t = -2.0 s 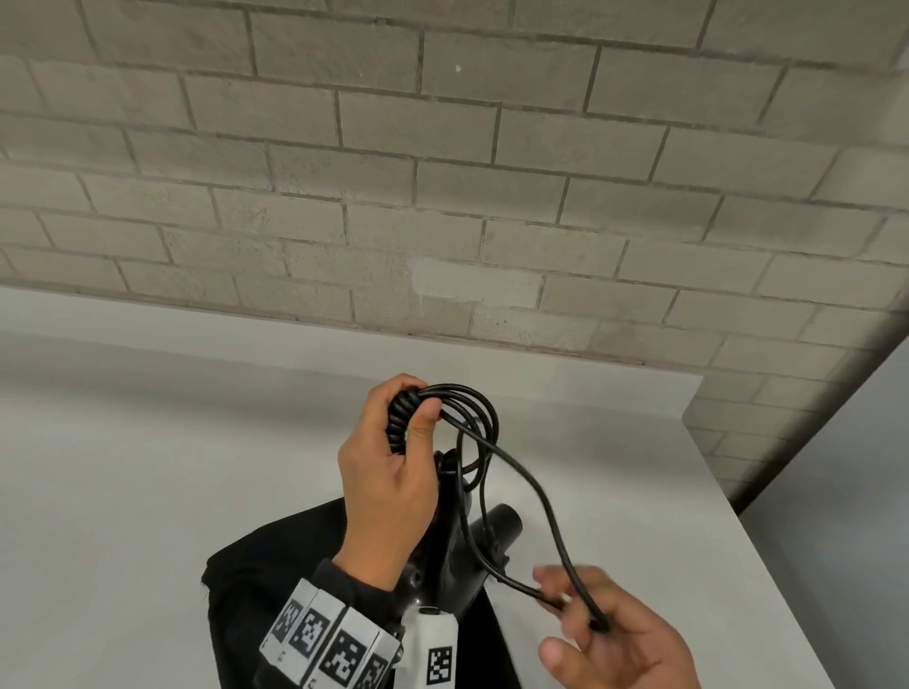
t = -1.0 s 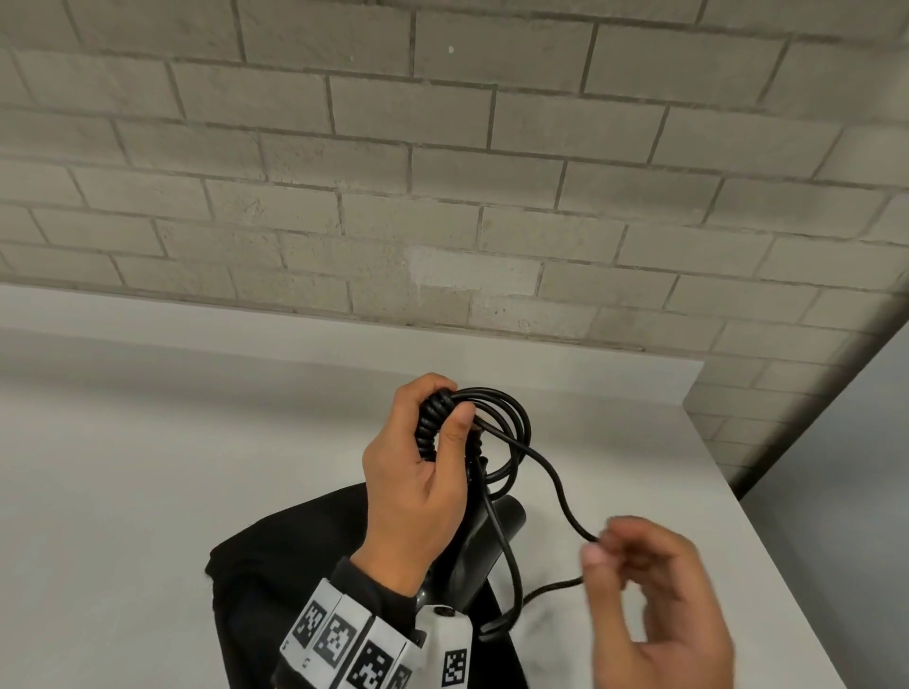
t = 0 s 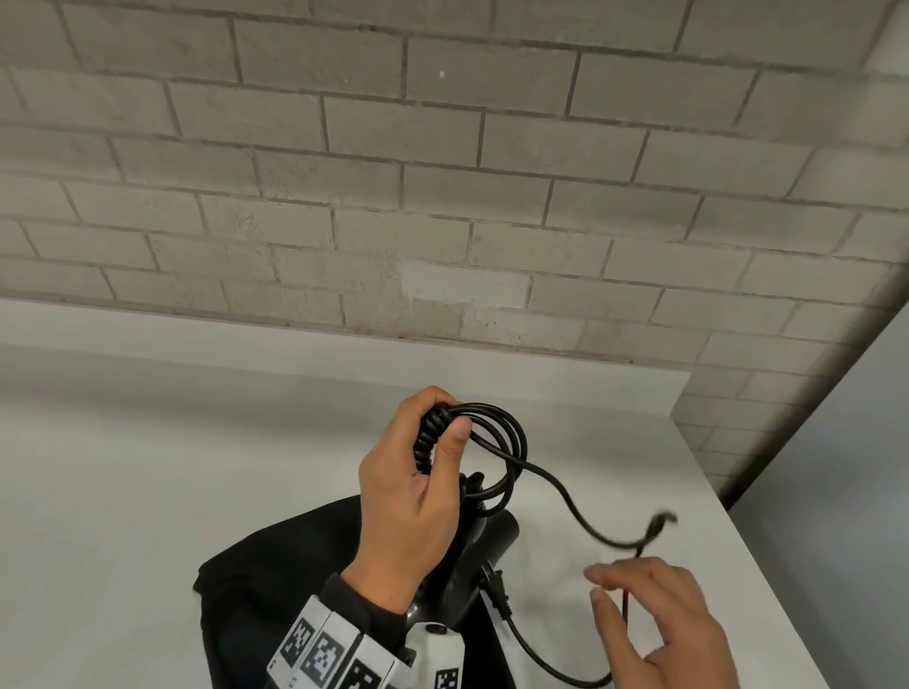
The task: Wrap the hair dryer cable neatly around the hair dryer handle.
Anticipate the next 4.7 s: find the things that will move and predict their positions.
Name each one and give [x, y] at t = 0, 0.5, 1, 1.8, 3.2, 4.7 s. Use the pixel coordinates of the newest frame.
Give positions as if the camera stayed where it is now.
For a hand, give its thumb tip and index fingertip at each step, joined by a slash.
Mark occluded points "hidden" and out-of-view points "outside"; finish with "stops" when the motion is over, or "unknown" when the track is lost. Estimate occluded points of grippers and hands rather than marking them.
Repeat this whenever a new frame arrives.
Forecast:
black hair dryer with coiled power cord: [473, 523] [463, 514] [474, 519] [499, 538] [486, 531] [480, 515]
left hand: [465, 422]/[468, 411] [448, 415]/[448, 404] [463, 425]/[462, 411] [522, 466]/[488, 424] [487, 432]/[487, 394] [466, 427]/[459, 397]
right hand: [600, 594]/[582, 584] [515, 563]/[591, 678] [499, 531]/[500, 501] [540, 404]/[524, 385] [501, 489]/[500, 480] [513, 500]/[499, 482]

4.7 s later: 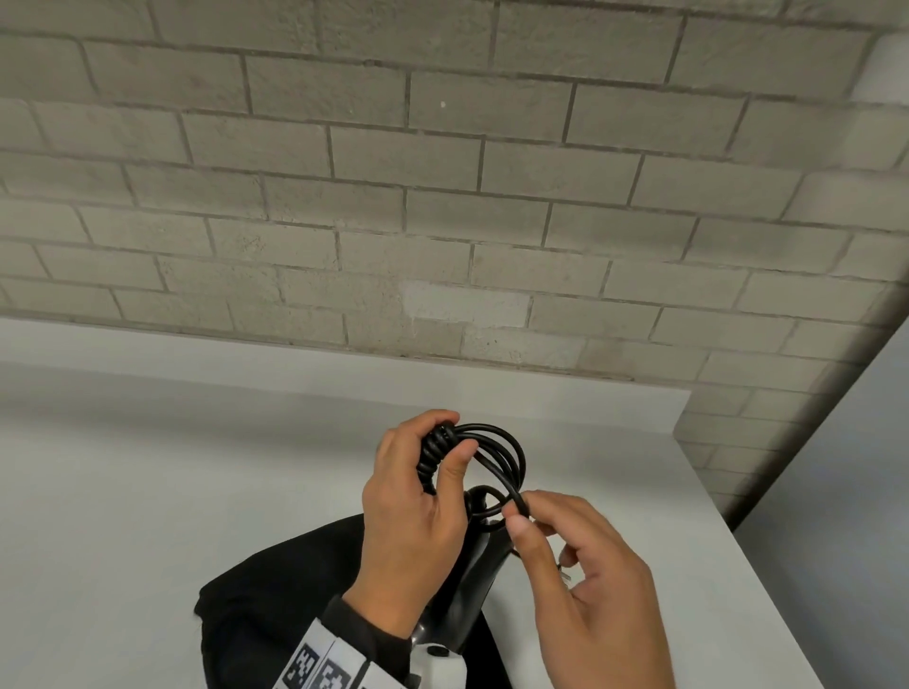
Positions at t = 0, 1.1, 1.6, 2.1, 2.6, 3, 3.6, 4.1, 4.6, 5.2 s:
black hair dryer with coiled power cord: [480, 537] [485, 544] [461, 529] [467, 530] [486, 538] [476, 535] [487, 541] [483, 543] [504, 557] [495, 552]
left hand: [466, 448]/[459, 418] [477, 455]/[467, 432] [443, 438]/[428, 419] [449, 444]/[438, 422] [482, 458]/[465, 435] [465, 453]/[451, 429] [485, 467]/[472, 439] [485, 479]/[466, 446] [526, 500]/[496, 470] [490, 466]/[485, 460]
right hand: [513, 522]/[499, 504] [617, 629]/[558, 575] unknown

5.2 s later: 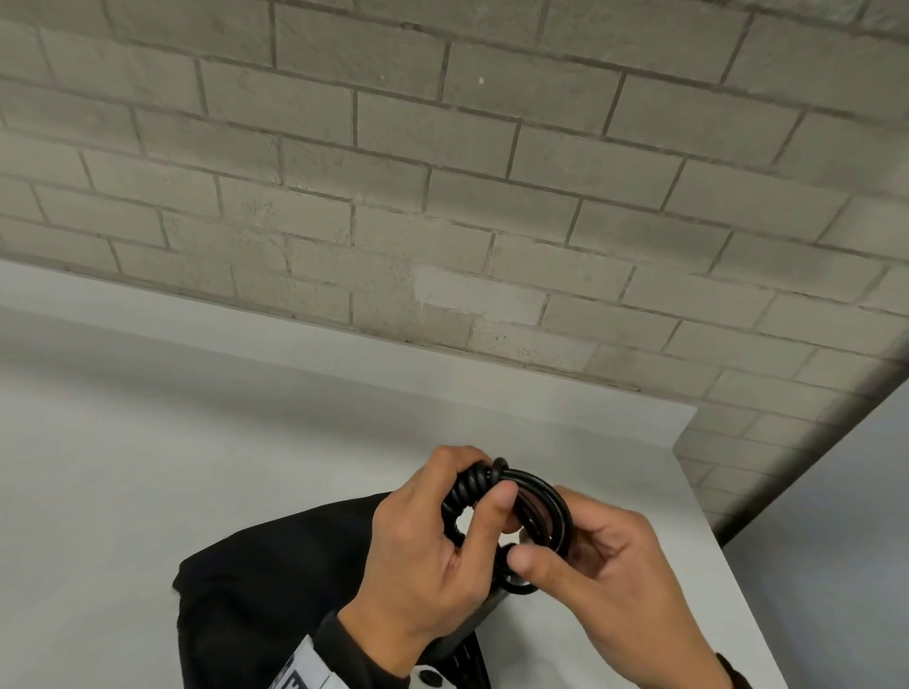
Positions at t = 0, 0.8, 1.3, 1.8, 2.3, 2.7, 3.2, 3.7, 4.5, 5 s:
black hair dryer with coiled power cord: [504, 571] [474, 498] [466, 492] [453, 508] [473, 528] [457, 536] [435, 543] [433, 542] [448, 547] [458, 551]
left hand: [509, 479]/[500, 469] [476, 437]/[476, 417] [479, 444]/[471, 412] [462, 447]/[459, 414] [476, 462]/[468, 432] [449, 451]/[440, 420] [438, 445]/[410, 417] [424, 435]/[409, 413] [444, 451]/[432, 428] [464, 460]/[451, 438]
right hand: [517, 557]/[503, 521] [475, 471]/[479, 458] [493, 464]/[484, 518] [496, 551]/[487, 534] [513, 585]/[499, 562] [613, 543]/[565, 505] [540, 597]/[547, 564] [616, 600]/[576, 565] [655, 599]/[640, 639] [455, 626]/[473, 582]

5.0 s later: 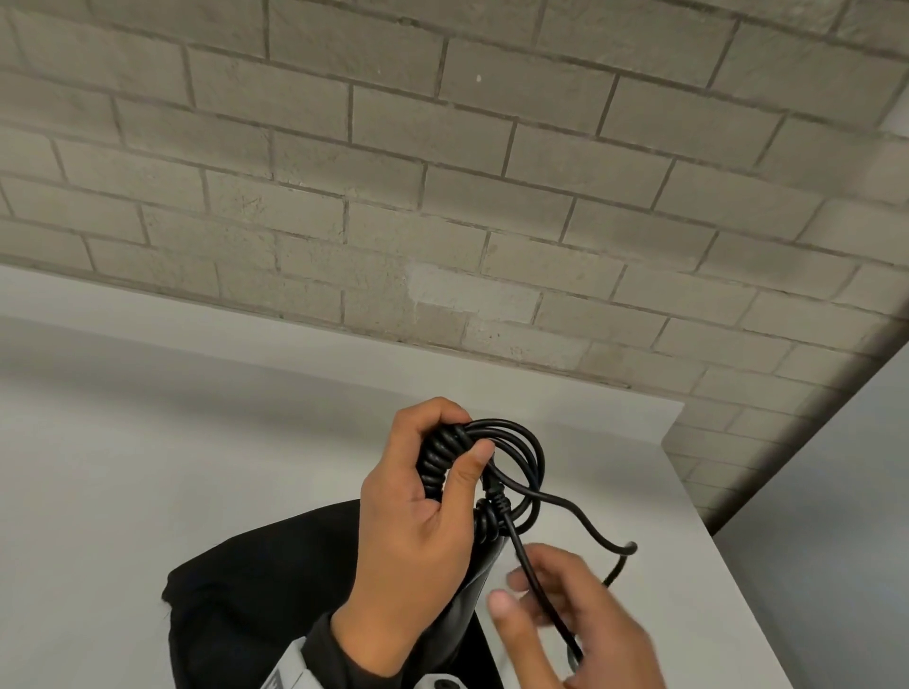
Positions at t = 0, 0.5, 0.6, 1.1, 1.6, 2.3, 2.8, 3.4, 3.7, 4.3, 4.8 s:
black hair dryer with coiled power cord: [483, 540] [466, 532] [468, 532] [501, 547] [513, 560] [522, 568] [508, 561] [496, 546] [496, 541] [498, 531] [496, 540]
left hand: [485, 448]/[473, 425] [467, 436]/[453, 413] [467, 439]/[453, 415] [511, 462]/[493, 434] [540, 495]/[505, 442] [536, 492]/[514, 426] [513, 469]/[514, 429] [501, 451]/[488, 429] [495, 454]/[480, 426] [493, 447]/[468, 416] [482, 449]/[478, 421]

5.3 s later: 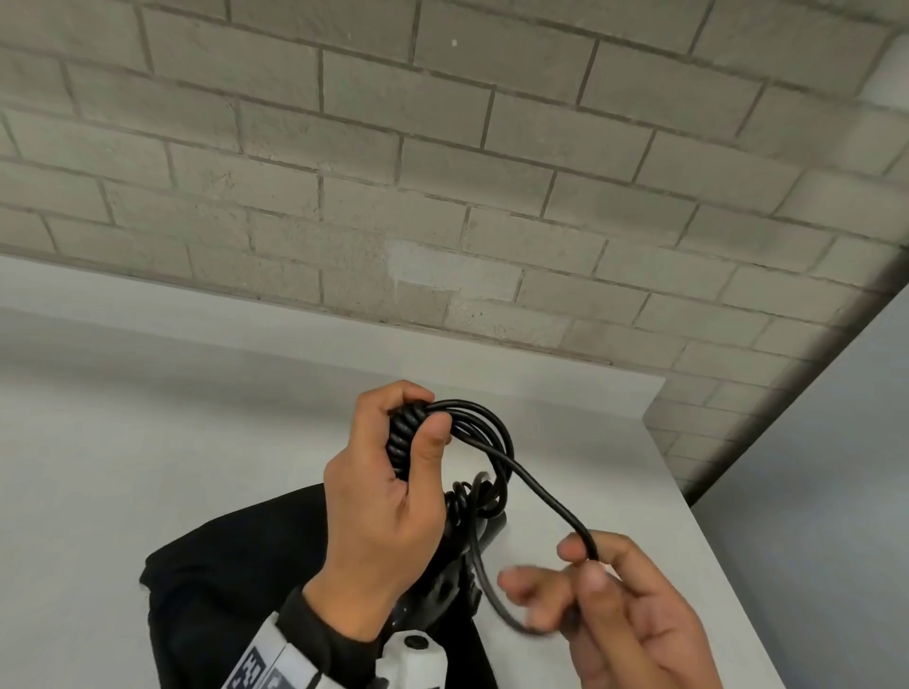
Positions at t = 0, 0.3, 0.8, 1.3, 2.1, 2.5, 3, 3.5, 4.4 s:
black hair dryer with coiled power cord: [460, 528] [451, 527] [448, 524] [463, 530] [448, 526] [473, 531] [477, 542] [505, 571] [494, 525]
left hand: [442, 416]/[430, 397] [430, 415]/[419, 399] [420, 413]/[414, 396] [458, 424]/[443, 400] [443, 417]/[435, 395] [475, 430]/[464, 409] [481, 444]/[483, 400] [529, 491]/[509, 454] [498, 436]/[485, 420]
right hand: [573, 604]/[554, 579] outside/[543, 658] [627, 596]/[587, 558] [590, 585]/[642, 554] [535, 636]/[515, 646] [477, 595]/[521, 499] [591, 457]/[580, 435] [511, 410]/[501, 401] [494, 491]/[500, 455]

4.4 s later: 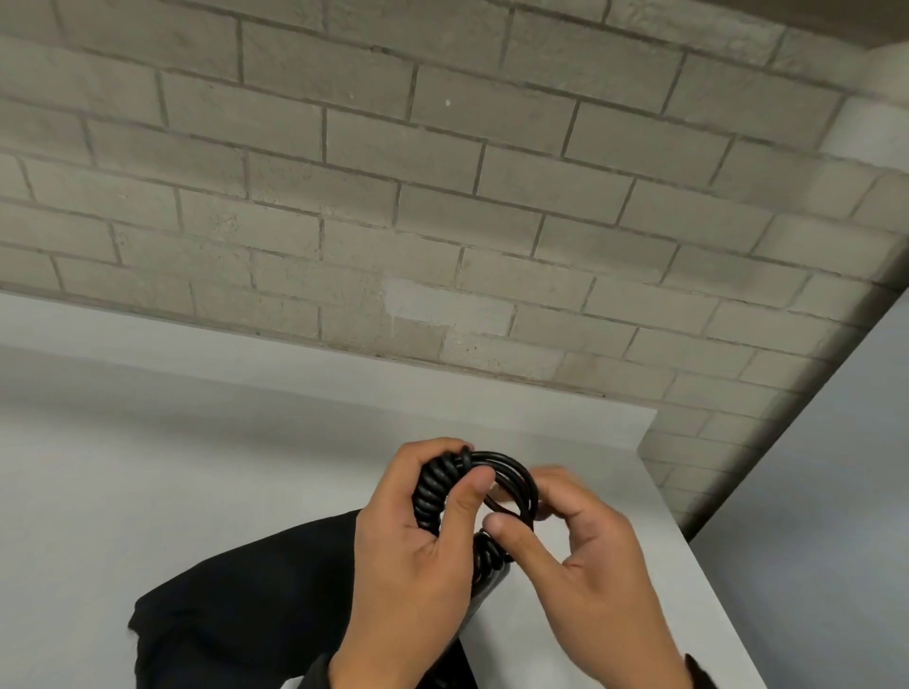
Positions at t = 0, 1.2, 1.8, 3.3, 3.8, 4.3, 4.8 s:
black hair dryer with coiled power cord: [487, 563] [484, 563] [473, 559] [448, 563] [435, 561] [442, 569] [488, 561]
left hand: [490, 474]/[478, 458] [484, 488]/[468, 449] [460, 478]/[447, 447] [421, 448]/[410, 430] [414, 438]/[405, 424] [442, 444]/[435, 432] [490, 463]/[477, 445]
right hand: [487, 529]/[493, 492] [509, 568]/[507, 578] outside/[458, 623] [650, 671]/[601, 615] [564, 643]/[553, 644] [554, 647]/[545, 641] [459, 643]/[449, 608]

